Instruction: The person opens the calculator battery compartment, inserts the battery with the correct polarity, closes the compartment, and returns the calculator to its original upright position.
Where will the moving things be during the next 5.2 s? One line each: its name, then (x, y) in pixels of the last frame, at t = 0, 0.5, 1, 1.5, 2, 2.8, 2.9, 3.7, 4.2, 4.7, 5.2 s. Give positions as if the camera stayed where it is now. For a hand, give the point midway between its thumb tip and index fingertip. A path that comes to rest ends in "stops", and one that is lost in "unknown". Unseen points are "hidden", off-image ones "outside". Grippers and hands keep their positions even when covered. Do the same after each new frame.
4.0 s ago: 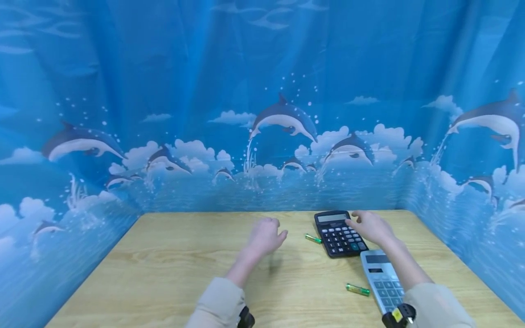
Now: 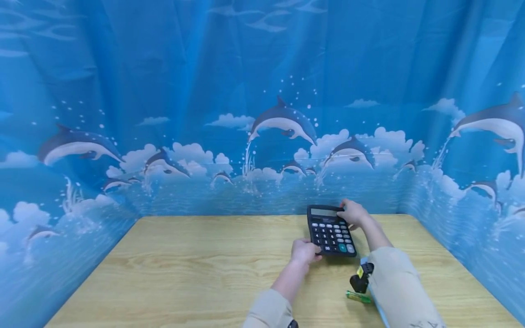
black calculator: (331, 231) (323, 227) (313, 220) (303, 218) (291, 221) (276, 220) (273, 220) (260, 241) (262, 252) (261, 261) (264, 265)
black battery cover: hidden hidden hidden hidden hidden (281, 213) (278, 213) (266, 236) (269, 248) (268, 257) (270, 260)
left hand: (316, 245) (309, 243) (298, 234) (284, 230) (274, 230) (254, 233) (251, 234) (235, 261) (238, 271) (236, 278) (239, 282)
right hand: (339, 210) (332, 205) (327, 196) (322, 198) (309, 202) (297, 211) (295, 212) (282, 234) (281, 244) (281, 252) (281, 257)

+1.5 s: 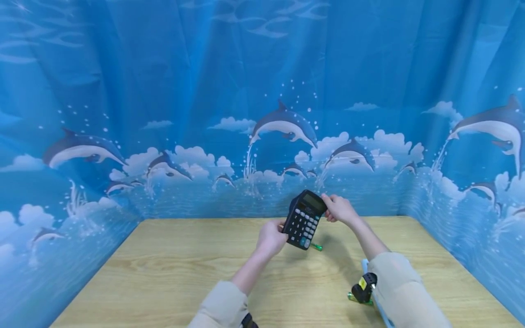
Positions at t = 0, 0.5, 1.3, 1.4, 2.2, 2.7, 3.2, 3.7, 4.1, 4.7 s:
black calculator: (304, 220) (292, 222) (277, 222) (274, 222) (261, 242) (263, 253) (262, 262) (265, 267) stops
black battery cover: hidden hidden (282, 215) (279, 215) (267, 238) (270, 249) (269, 259) (272, 262) stops
left hand: (286, 232) (275, 231) (255, 234) (252, 235) (237, 263) (240, 272) (238, 280) (241, 284) stops
right hand: (323, 200) (310, 203) (298, 213) (297, 214) (283, 236) (282, 246) (282, 254) (283, 259) (282, 261) (284, 264)

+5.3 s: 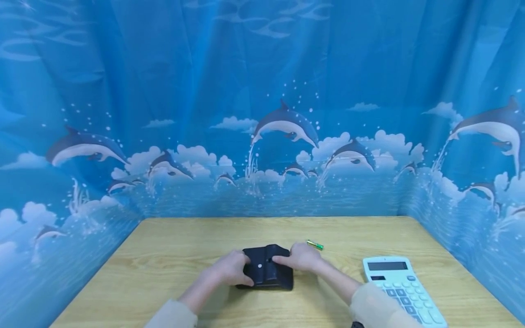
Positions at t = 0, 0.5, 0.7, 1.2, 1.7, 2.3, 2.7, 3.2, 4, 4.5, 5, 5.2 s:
black battery cover: (274, 264) (274, 266) (274, 265) (273, 265) (274, 265) (273, 262) (273, 262) (275, 261) (294, 258) (312, 269) hidden hidden
right hand: (282, 262) (276, 262) (276, 262) (275, 263) (274, 262) (276, 258) (277, 258) (282, 255) (295, 253) (309, 260) (313, 271) (314, 270)

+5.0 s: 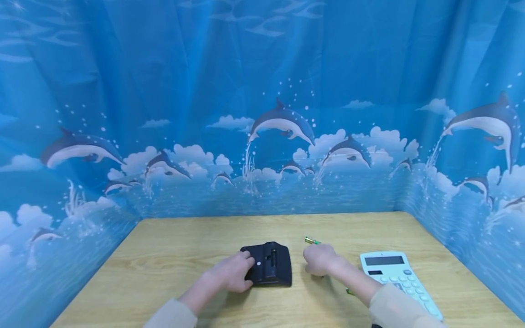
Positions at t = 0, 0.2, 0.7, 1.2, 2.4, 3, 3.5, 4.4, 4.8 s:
green battery: (312, 241) (312, 241) (312, 241) (312, 241) (312, 241) hidden hidden hidden (301, 244)
right hand: (311, 268) (312, 267) (313, 265) (309, 253) (311, 239) (308, 239) (308, 240) (309, 239) (302, 242)

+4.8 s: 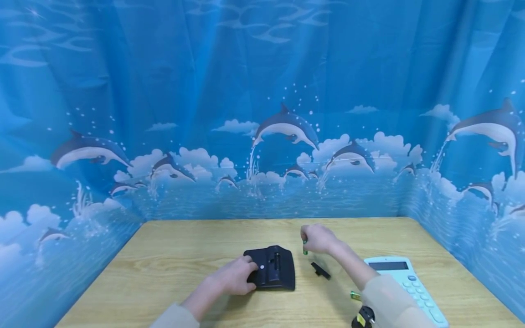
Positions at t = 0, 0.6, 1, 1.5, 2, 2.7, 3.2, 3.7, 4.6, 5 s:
green battery: (305, 247) (282, 255) (279, 259) stops
right hand: (305, 245) (282, 251) (278, 255) stops

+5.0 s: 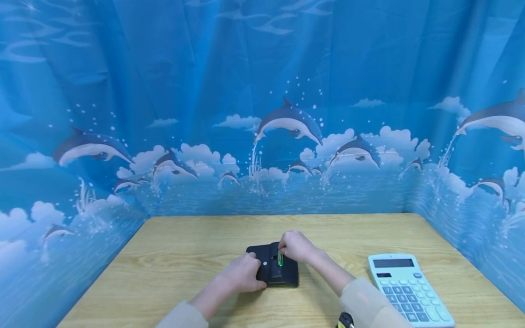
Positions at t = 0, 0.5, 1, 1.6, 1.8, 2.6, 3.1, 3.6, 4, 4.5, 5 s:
right hand: (278, 252) (278, 253) (279, 255) (278, 257) (278, 257) (279, 256) (293, 252) (308, 262) (319, 267) (323, 268) (321, 271)

